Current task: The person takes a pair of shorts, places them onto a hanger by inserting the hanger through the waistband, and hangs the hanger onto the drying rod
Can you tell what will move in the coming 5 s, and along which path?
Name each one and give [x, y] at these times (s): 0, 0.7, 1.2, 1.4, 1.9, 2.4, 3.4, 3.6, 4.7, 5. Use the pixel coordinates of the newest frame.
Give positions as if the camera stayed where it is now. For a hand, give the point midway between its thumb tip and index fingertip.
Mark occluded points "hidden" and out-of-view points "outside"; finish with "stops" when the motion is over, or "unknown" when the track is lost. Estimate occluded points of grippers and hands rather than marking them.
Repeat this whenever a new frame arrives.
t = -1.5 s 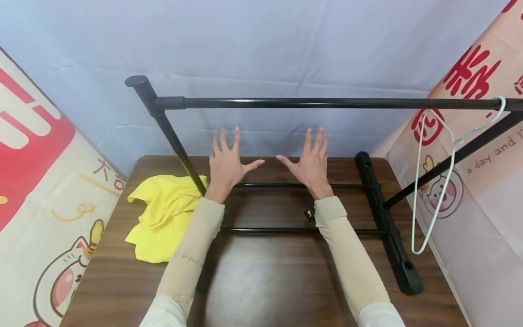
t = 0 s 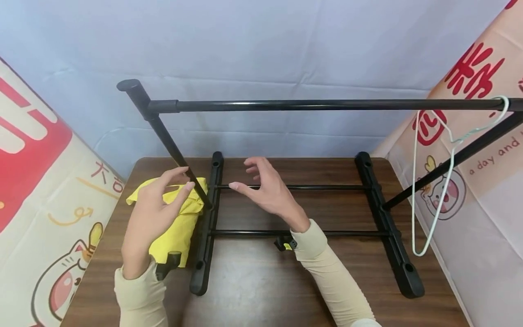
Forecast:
yellow shorts: [176, 227] [176, 227] [164, 228] [163, 227] [166, 227] [165, 232] [155, 230] [158, 231] [249, 213] [248, 212]
left hand: [196, 177] [168, 190] [158, 188] [161, 190] [166, 192] [168, 199] [138, 217] [146, 226] [241, 200] [239, 194]
right hand: [244, 175] [197, 218] [186, 212] [183, 207] [185, 205] [180, 206] [161, 221] [170, 227] [260, 205] [288, 187]

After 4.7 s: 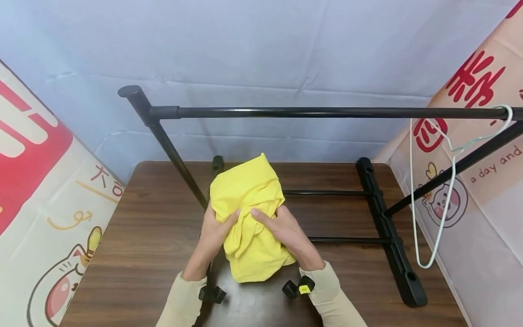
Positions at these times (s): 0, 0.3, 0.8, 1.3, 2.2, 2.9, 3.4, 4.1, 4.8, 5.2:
yellow shorts: [249, 216] [248, 215] [265, 214] [272, 201] [259, 209] [276, 205] [246, 194] [257, 201] [274, 212] [273, 217]
left hand: [241, 203] [239, 197] [247, 193] [258, 207] [253, 204] [239, 188] [230, 178] [254, 169] [247, 176] [254, 185]
right hand: [260, 208] [288, 191] [285, 191] [299, 186] [311, 187] unknown

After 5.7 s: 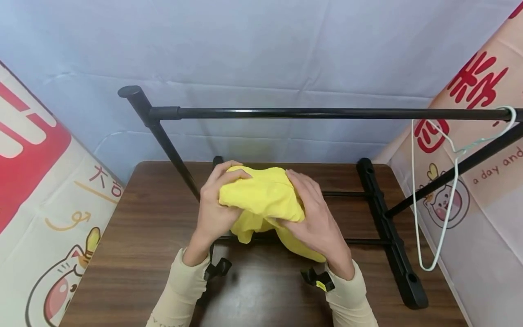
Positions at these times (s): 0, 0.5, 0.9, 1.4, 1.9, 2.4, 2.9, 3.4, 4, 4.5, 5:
yellow shorts: [263, 202] [283, 191] [282, 198] [262, 209] [249, 193] [270, 200] [276, 201] [295, 213] [289, 215] [294, 197] [303, 177]
left hand: [254, 184] [254, 185] [262, 191] [252, 193] [225, 171] [237, 180] [218, 163] [241, 204] [227, 188] [207, 155] [213, 168]
right hand: [289, 195] [316, 171] [313, 176] [296, 182] [313, 175] [332, 166] [360, 161] [381, 161] [380, 186] [393, 173] unknown

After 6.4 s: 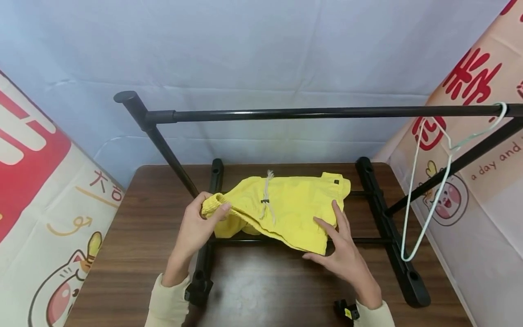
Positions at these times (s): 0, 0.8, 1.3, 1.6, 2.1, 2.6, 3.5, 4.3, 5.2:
yellow shorts: [286, 209] [285, 206] [295, 212] [295, 212] [296, 214] [299, 219] [301, 224] stops
pale green wire hanger: [438, 174] [438, 174] [438, 174] [438, 174] [438, 174] [438, 174] [438, 174] [433, 172] [432, 166]
left hand: [232, 207] [228, 212] [233, 208] [242, 212] [242, 213] [242, 214] [244, 215] stops
right hand: [317, 238] [340, 220] [347, 210] [337, 210] [364, 227] unknown

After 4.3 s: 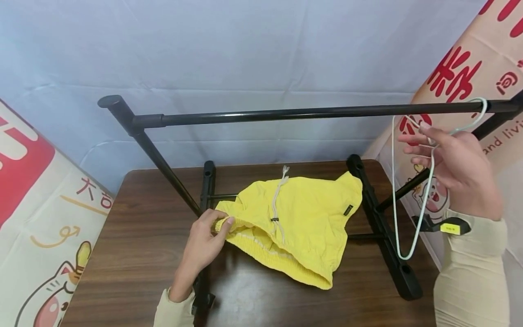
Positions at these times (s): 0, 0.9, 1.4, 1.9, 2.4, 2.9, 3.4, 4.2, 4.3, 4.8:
yellow shorts: [294, 225] [293, 226] [294, 227] [294, 226] [291, 226] [293, 225] [292, 216] stops
pale green wire hanger: [420, 168] [419, 163] [413, 169] [379, 182] [329, 209] [325, 229] [286, 241] [302, 226] [302, 226] [275, 231]
left hand: [238, 220] [238, 221] [239, 222] [239, 223] [240, 221] [243, 213] [238, 203] [237, 208] [236, 208] [254, 218]
right hand: [421, 129] [416, 126] [413, 137] [386, 157] [337, 204] [350, 241] [302, 247] [320, 235] [321, 235] [290, 239]

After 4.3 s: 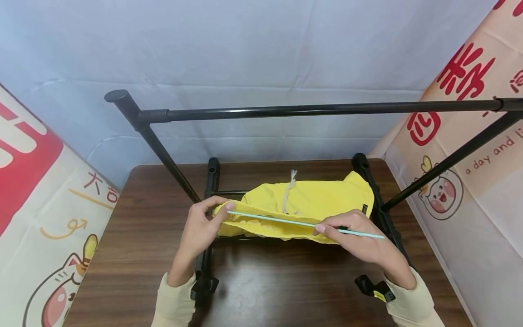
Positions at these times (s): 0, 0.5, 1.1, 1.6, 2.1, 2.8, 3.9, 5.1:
yellow shorts: [298, 211] [297, 214] [296, 220] [294, 221] [280, 222] [284, 220] [286, 235] [223, 166]
pale green wire hanger: [306, 224] [279, 228] [289, 216] [285, 224] [277, 211] [270, 204] [266, 227] [94, 212]
left hand: [240, 204] [258, 215] [243, 215] [259, 230] [223, 221] [204, 215] [255, 256] [154, 232]
right hand: [325, 233] [294, 236] [307, 220] [300, 225] [337, 214] [356, 215] [355, 216] [370, 205]

